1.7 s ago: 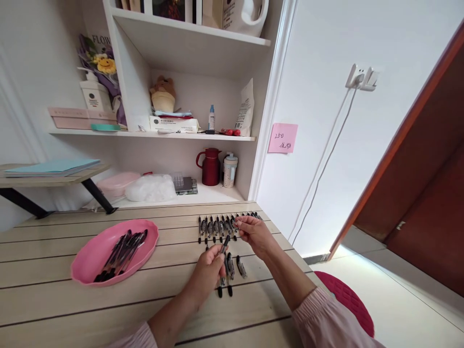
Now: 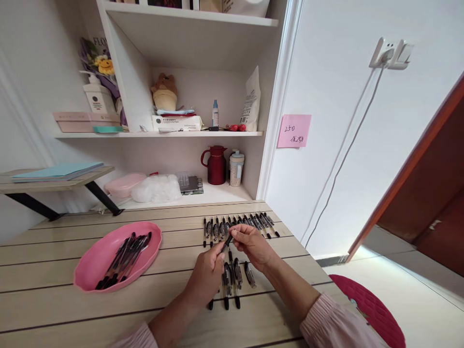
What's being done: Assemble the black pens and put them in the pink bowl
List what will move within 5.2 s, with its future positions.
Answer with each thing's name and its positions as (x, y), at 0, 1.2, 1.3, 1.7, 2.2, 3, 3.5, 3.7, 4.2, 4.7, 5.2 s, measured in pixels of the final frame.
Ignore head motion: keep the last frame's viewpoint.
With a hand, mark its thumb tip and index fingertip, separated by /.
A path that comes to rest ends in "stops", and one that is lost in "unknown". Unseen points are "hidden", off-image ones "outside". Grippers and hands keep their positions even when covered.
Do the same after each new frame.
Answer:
black pen: (226, 244) (225, 244) (225, 244) (221, 239) (223, 251) (223, 250) (222, 252) (222, 251) (222, 250) (197, 227) (136, 243)
clear pen cap with black clip: (249, 275) (249, 275) (249, 275) (250, 274) (246, 225) (231, 237) (228, 240) (228, 238) (228, 242) (202, 222) (143, 236)
left hand: (226, 255)/(230, 243) (225, 252)/(230, 241) (224, 253)/(230, 241) (218, 249)/(222, 238) (223, 258)/(228, 247) (223, 259)/(228, 257) (221, 263)/(224, 257) (222, 260)/(224, 256) (221, 261)/(223, 260) (186, 240)/(190, 238) (135, 242)/(133, 250)
right hand: (232, 232)/(233, 235) (232, 234)/(230, 233) (231, 234)/(230, 235) (251, 271)/(247, 261) (246, 222)/(248, 218) (227, 240)/(228, 238) (225, 242)/(225, 242) (229, 239)/(226, 237) (230, 238)/(227, 235) (235, 231)/(232, 228) (237, 229)/(234, 234)

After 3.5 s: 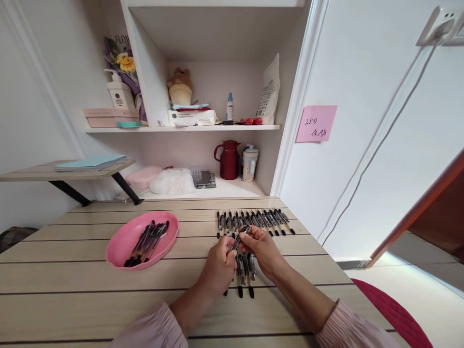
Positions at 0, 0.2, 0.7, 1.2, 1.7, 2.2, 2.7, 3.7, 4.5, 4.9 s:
black pen: (236, 243) (237, 241) (237, 241) (212, 218) (156, 229) hidden hidden hidden hidden hidden
black pen: (248, 274) (248, 274) (248, 274) (248, 274) (248, 274) (248, 274) (248, 260) (223, 230) (236, 239) (241, 240)
clear pen cap with black clip: (243, 232) (243, 230) (243, 234) (217, 213) (162, 224) hidden hidden hidden hidden hidden
left hand: (235, 252)/(238, 247) (236, 250)/(238, 247) (235, 251)/(238, 250) (202, 229)/(205, 227) (155, 228)/(153, 236) (230, 259)/(234, 263) (259, 285)/(249, 287) (224, 240)/(218, 239) (230, 246)/(230, 243) (232, 249)/(232, 249)
right hand: (240, 234)/(240, 234) (244, 230)/(241, 229) (246, 229)/(242, 227) (250, 223)/(246, 221) (252, 222)/(249, 227) (256, 252)/(258, 255) (256, 250)/(256, 251) (260, 275)/(254, 277) (258, 228)/(257, 227) (255, 233)/(252, 227)

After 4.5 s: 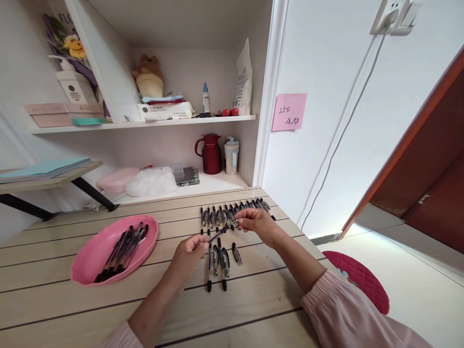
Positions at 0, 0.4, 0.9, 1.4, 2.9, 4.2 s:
clear pen cap with black clip: (236, 254) (236, 254) (236, 254) (236, 254) (236, 254) (231, 225)

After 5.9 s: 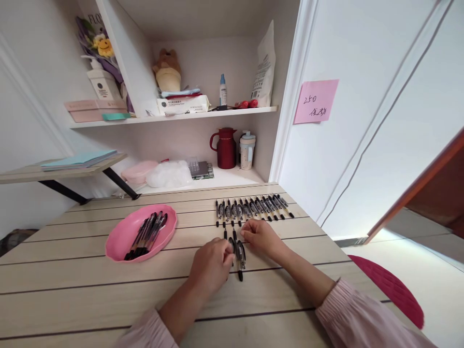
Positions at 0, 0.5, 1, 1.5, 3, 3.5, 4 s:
black pen: (238, 255) (238, 249) (232, 241) (207, 216) (242, 239) (241, 240) (237, 239)
left hand: (230, 255)/(231, 258) (244, 272)/(236, 274) (228, 257)/(224, 269) (206, 228)/(197, 233) (235, 267)/(237, 252) (235, 267)/(237, 252) (238, 250)/(239, 245)
right hand: (242, 233)/(245, 237) (243, 239)/(247, 243) (245, 244)/(247, 244) (251, 263)/(242, 251) (254, 214)/(253, 217) (253, 215)/(253, 218) (243, 223)/(247, 228)

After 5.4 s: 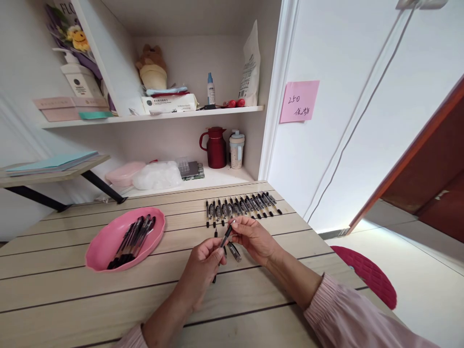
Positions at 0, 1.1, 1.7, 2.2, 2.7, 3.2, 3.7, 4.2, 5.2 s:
black pen: (225, 239) (221, 236) (226, 238) (223, 243) (207, 223) (144, 220) hidden hidden hidden
black pen: (215, 256) (215, 256) (215, 256) (215, 256) (215, 256) (215, 256) (215, 256) (215, 249) (196, 237)
clear pen cap with black clip: (234, 251) (243, 217) (238, 217) (229, 230) (210, 211) (151, 212) hidden hidden hidden
clear pen cap with black clip: (225, 251) (225, 251) (225, 251) (225, 251) (225, 251) (225, 251) (225, 251) (225, 251) (212, 255)
left hand: (226, 249)/(229, 242) (223, 248)/(224, 242) (224, 251)/(227, 245) (222, 252)/(228, 248) (206, 238)/(210, 233) (141, 231)/(143, 227) (163, 232)/(166, 225) (216, 275)/(213, 258) (197, 260)/(201, 255)
right hand: (233, 224)/(234, 226) (242, 219)/(243, 220) (237, 219)/(239, 216) (228, 229)/(229, 226) (227, 231)/(226, 230) (229, 243)/(225, 248) (230, 242)/(227, 246) (228, 245)/(225, 249) (222, 260)/(215, 263)

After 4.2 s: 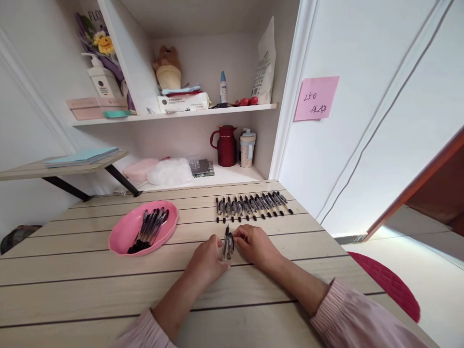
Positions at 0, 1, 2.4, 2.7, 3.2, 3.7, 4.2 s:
black pen: (225, 243) (208, 229) (231, 236) stops
left hand: (227, 267)/(224, 250) (209, 250)/(213, 246) (229, 249)/(230, 263) stops
right hand: (238, 239)/(235, 243) (233, 253)/(226, 255) (242, 221)/(241, 224) (240, 224)/(243, 229) (242, 224)/(242, 224) (241, 225)/(241, 225) (241, 224)/(243, 228)

